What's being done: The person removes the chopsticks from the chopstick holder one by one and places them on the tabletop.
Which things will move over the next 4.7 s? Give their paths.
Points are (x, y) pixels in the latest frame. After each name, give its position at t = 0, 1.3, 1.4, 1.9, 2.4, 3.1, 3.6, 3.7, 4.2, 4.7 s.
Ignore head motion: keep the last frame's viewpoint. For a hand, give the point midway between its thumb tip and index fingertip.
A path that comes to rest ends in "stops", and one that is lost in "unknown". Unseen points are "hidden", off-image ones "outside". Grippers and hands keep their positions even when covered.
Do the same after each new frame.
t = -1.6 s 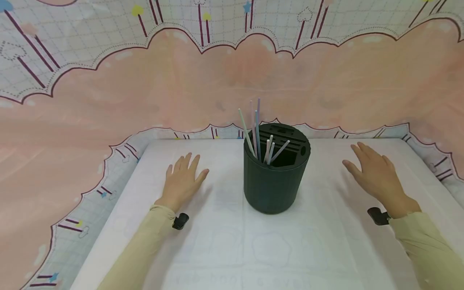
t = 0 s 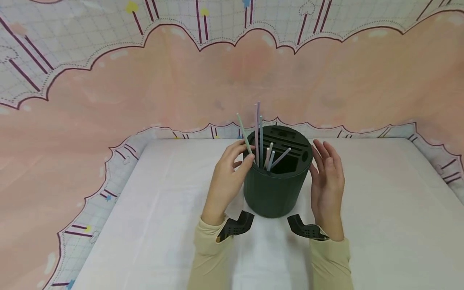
light green chopstick: (245, 135) (254, 136) (255, 136) (255, 138) (211, 147) (224, 156) (235, 174) (234, 178) (232, 190) (229, 195)
left hand: (249, 152) (259, 154) (260, 155) (259, 153) (231, 151) (225, 153) (232, 167) (230, 171) (227, 180) (224, 184)
right hand: (320, 150) (298, 157) (298, 156) (297, 156) (298, 160) (298, 160) (300, 157) (300, 157) (299, 158) (298, 161)

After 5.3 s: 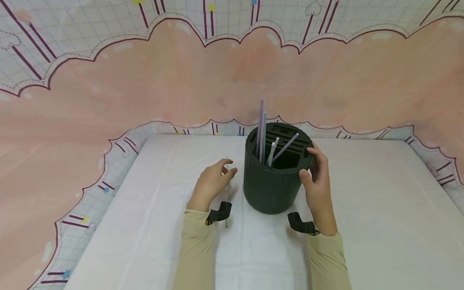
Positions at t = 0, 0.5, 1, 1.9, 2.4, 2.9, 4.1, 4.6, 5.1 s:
light blue chopstick: (271, 154) (271, 154) (271, 154) (264, 151) (259, 151) (249, 154) (188, 150) (207, 167) (212, 184)
left hand: (230, 165) (242, 151) (265, 159) (263, 160) (261, 158) (250, 156) (181, 141) (202, 149) (209, 164)

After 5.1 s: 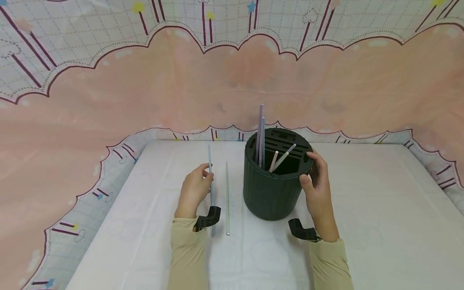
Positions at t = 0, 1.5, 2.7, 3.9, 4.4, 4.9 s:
light blue chopstick: (211, 188) (230, 202) stops
pink chopstick: (273, 161) (273, 161) (273, 161) (263, 153) (245, 157) (202, 154)
left hand: (208, 168) (224, 179) (250, 157) (265, 164) (250, 157) (204, 149)

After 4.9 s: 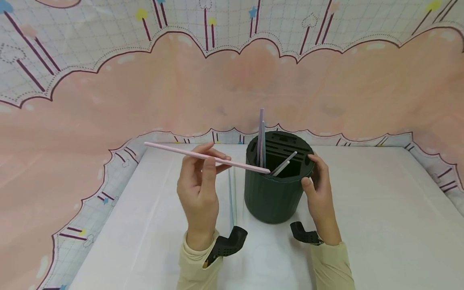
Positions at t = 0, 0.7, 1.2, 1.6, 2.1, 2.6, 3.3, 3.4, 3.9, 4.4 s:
pink chopstick: (207, 157) (199, 155) (222, 171) (225, 187) (227, 200) (227, 202) (225, 237) stops
left hand: (209, 152) (193, 146) (220, 160) (222, 171) (221, 180) (222, 182) (227, 163) (227, 159) (248, 158) (277, 170)

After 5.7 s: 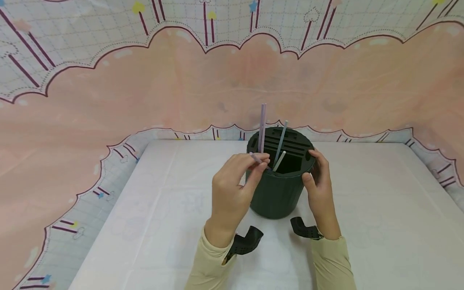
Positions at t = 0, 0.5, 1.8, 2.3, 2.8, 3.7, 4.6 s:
purple chopstick: (260, 162) (195, 153) (215, 176) (220, 195) (220, 198) hidden (220, 191)
left hand: (261, 163) (194, 146) (210, 161) (214, 175) (216, 178) (234, 156) (261, 152)

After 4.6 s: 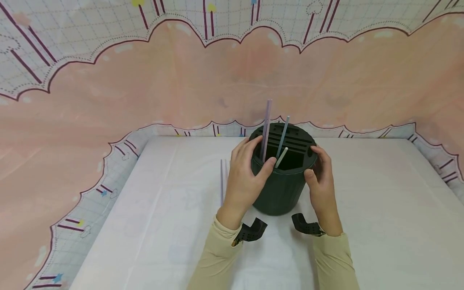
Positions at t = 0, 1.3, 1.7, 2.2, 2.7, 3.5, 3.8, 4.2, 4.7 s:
light green chopstick: (281, 158) (265, 152) (244, 157) (184, 149) (193, 151) (213, 184) (215, 191) (216, 196) (215, 197)
left hand: (264, 148) (269, 159) (247, 155) (178, 141) (185, 139) (209, 162) (213, 171) stops

